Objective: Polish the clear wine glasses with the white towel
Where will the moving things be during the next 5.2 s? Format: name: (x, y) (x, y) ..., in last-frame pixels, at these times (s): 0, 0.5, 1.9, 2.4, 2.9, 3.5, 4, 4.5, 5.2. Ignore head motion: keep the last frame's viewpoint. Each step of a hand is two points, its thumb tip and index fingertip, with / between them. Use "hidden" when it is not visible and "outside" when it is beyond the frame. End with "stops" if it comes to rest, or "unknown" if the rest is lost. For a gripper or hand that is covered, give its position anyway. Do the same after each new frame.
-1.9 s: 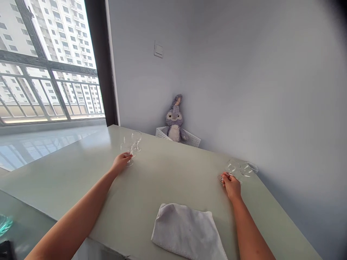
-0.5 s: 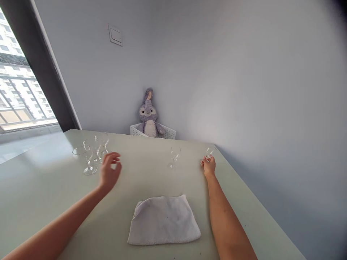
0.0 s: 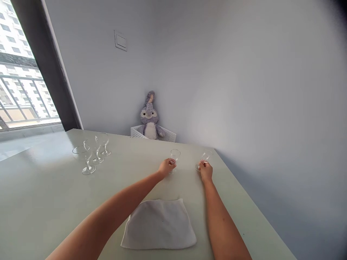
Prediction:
white towel: (159, 225) (159, 225) (159, 225) (159, 225) (146, 226) (163, 155) (221, 169) (190, 202) (162, 181)
clear wine glass: (174, 160) (127, 167) (75, 171) stops
clear wine glass: (203, 160) (204, 161) (136, 176) (110, 160) (110, 156) stops
left hand: (178, 165)/(175, 162) (133, 171)/(132, 169) (140, 184)/(142, 180) (115, 161)/(114, 161) (113, 163)/(110, 158) (110, 169)/(101, 162) stops
right hand: (200, 162)/(200, 161) (199, 163)/(200, 161) (133, 192)/(134, 174) (142, 193)/(137, 191) (152, 234)/(142, 224) (164, 159)/(163, 155) (218, 169)/(219, 166) (192, 213)/(187, 200) (158, 177)/(154, 173)

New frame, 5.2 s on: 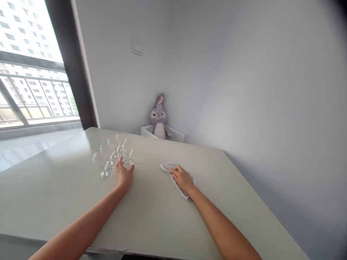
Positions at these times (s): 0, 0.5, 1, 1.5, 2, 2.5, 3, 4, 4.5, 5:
white towel: (177, 178) (190, 171) (181, 178) (170, 187) (176, 188) (174, 180) (177, 176) (177, 175) (173, 184) (177, 176)
clear wine glass: (128, 155) (134, 151) (159, 163) (168, 175) (172, 176) (171, 171) (171, 176) (174, 172) (175, 166) (159, 168)
left hand: (132, 164)/(122, 156) (142, 154)/(132, 150) (159, 169)/(155, 159) (161, 176)/(168, 166) (168, 180)/(166, 180) (166, 174)/(167, 169) (167, 177)/(163, 185) (170, 176)/(171, 168) (170, 176)/(174, 169) (161, 163)/(162, 164)
right hand: (173, 174)/(169, 170) (192, 165)/(188, 164) unknown

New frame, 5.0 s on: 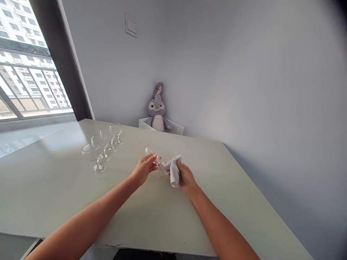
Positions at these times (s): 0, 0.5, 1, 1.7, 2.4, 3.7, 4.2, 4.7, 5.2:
white towel: (173, 170) (165, 173) (161, 192) (169, 192) (169, 192) (171, 179) (172, 171) (163, 178) (166, 173)
clear wine glass: (94, 157) (94, 157) (94, 157) (94, 157) (94, 157) (124, 155) (160, 163) (160, 167) (162, 170)
clear wine glass: (154, 160) (152, 158) (150, 155) (196, 154) (212, 151) stops
left hand: (156, 155)/(159, 156) (155, 156)/(155, 157) (157, 160)/(148, 149) (160, 164)/(155, 152) (152, 158)/(147, 151) (130, 161)/(128, 159) (157, 165)/(158, 154) (156, 171)/(160, 161) (156, 167)/(166, 162)
right hand: (178, 160)/(172, 164) (165, 172)/(171, 159) (166, 171)/(170, 181) (193, 157)/(192, 159) (207, 157)/(210, 156) (176, 162)/(179, 167) (175, 166)/(177, 170) (167, 180)/(161, 176) (173, 167)/(165, 173)

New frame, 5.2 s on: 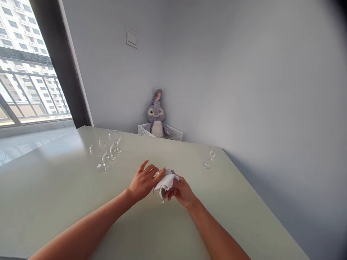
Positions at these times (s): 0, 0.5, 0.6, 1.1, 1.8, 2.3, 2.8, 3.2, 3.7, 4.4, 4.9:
white towel: (166, 183) (168, 197) (168, 193) (170, 196) (174, 178) (164, 172) (181, 182) (160, 187) (165, 192) (170, 177) (166, 183)
clear wine glass: (162, 180) (162, 183) (164, 180) (163, 187) (164, 178) (162, 177) (172, 175) (170, 172) (166, 169) (157, 174) (153, 171)
left hand: (155, 177)/(166, 171) (162, 191)/(162, 187) (162, 187)/(163, 178) (163, 186)/(158, 196) (159, 179)/(154, 184) (161, 183)/(156, 186) (166, 182)/(167, 172) (166, 184)/(166, 171) (161, 174)/(162, 164) (161, 174)/(157, 168) (162, 178)/(156, 166)
right hand: (173, 176)/(165, 183) (167, 194)/(166, 193) (168, 187)/(169, 188) (171, 198)/(169, 196) (175, 180)/(169, 177) (163, 186)/(159, 178) (186, 167)/(172, 169) (168, 179)/(163, 172) (169, 177)/(166, 186) (171, 179)/(167, 177) (168, 178)/(164, 180)

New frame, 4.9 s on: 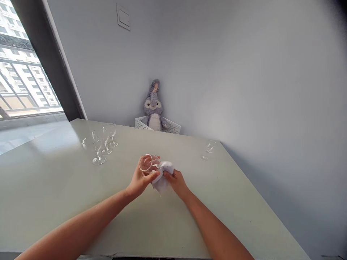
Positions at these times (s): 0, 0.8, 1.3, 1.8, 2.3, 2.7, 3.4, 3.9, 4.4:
white towel: (163, 176) (149, 189) (149, 189) (149, 189) (149, 189) (149, 189) (149, 189) (141, 196) (138, 199)
clear wine glass: (149, 164) (164, 179) (198, 152) (201, 148) stops
clear wine glass: (94, 150) (94, 150) (94, 150) (94, 150) (94, 150) (94, 150) (106, 145) (148, 159) (143, 155)
left hand: (159, 171)/(153, 159) (170, 189)/(166, 166) (163, 181)/(165, 166) (163, 178)/(164, 164) (145, 161)/(140, 154) (105, 139)/(76, 136) (117, 146)/(100, 144) (149, 163)/(147, 151) (147, 158)/(144, 148)
right hand: (165, 171)/(162, 172) (164, 175)/(165, 178) (192, 155)/(192, 161) (196, 152)/(196, 156) (170, 164)/(168, 168) (163, 170)/(158, 175) (157, 185)/(154, 175) (158, 185)/(157, 187) (158, 181)/(151, 180)

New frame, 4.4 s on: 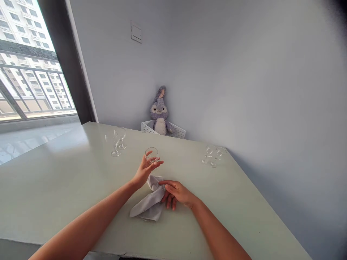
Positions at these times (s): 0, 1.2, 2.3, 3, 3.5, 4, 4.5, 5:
white towel: (150, 200) (149, 203) (168, 190) (181, 180) (171, 186) (172, 183) (170, 184) (181, 184)
clear wine glass: (152, 158) (155, 160) (157, 162) (164, 166) (167, 176) (168, 173) (170, 173) (175, 174)
left hand: (156, 162)/(153, 152) (159, 167)/(161, 162) (163, 169)/(159, 163) (165, 173)/(160, 161) (165, 182)/(167, 173) (165, 175)/(170, 169) (166, 178)/(168, 171) (171, 181)/(172, 180)
right hand: (166, 184)/(159, 184) (164, 188)/(159, 185) (178, 174)/(177, 173) (184, 176)/(182, 170) (169, 187)/(167, 186) (175, 175)/(173, 175) (168, 180)/(168, 183) (178, 182)/(179, 185)

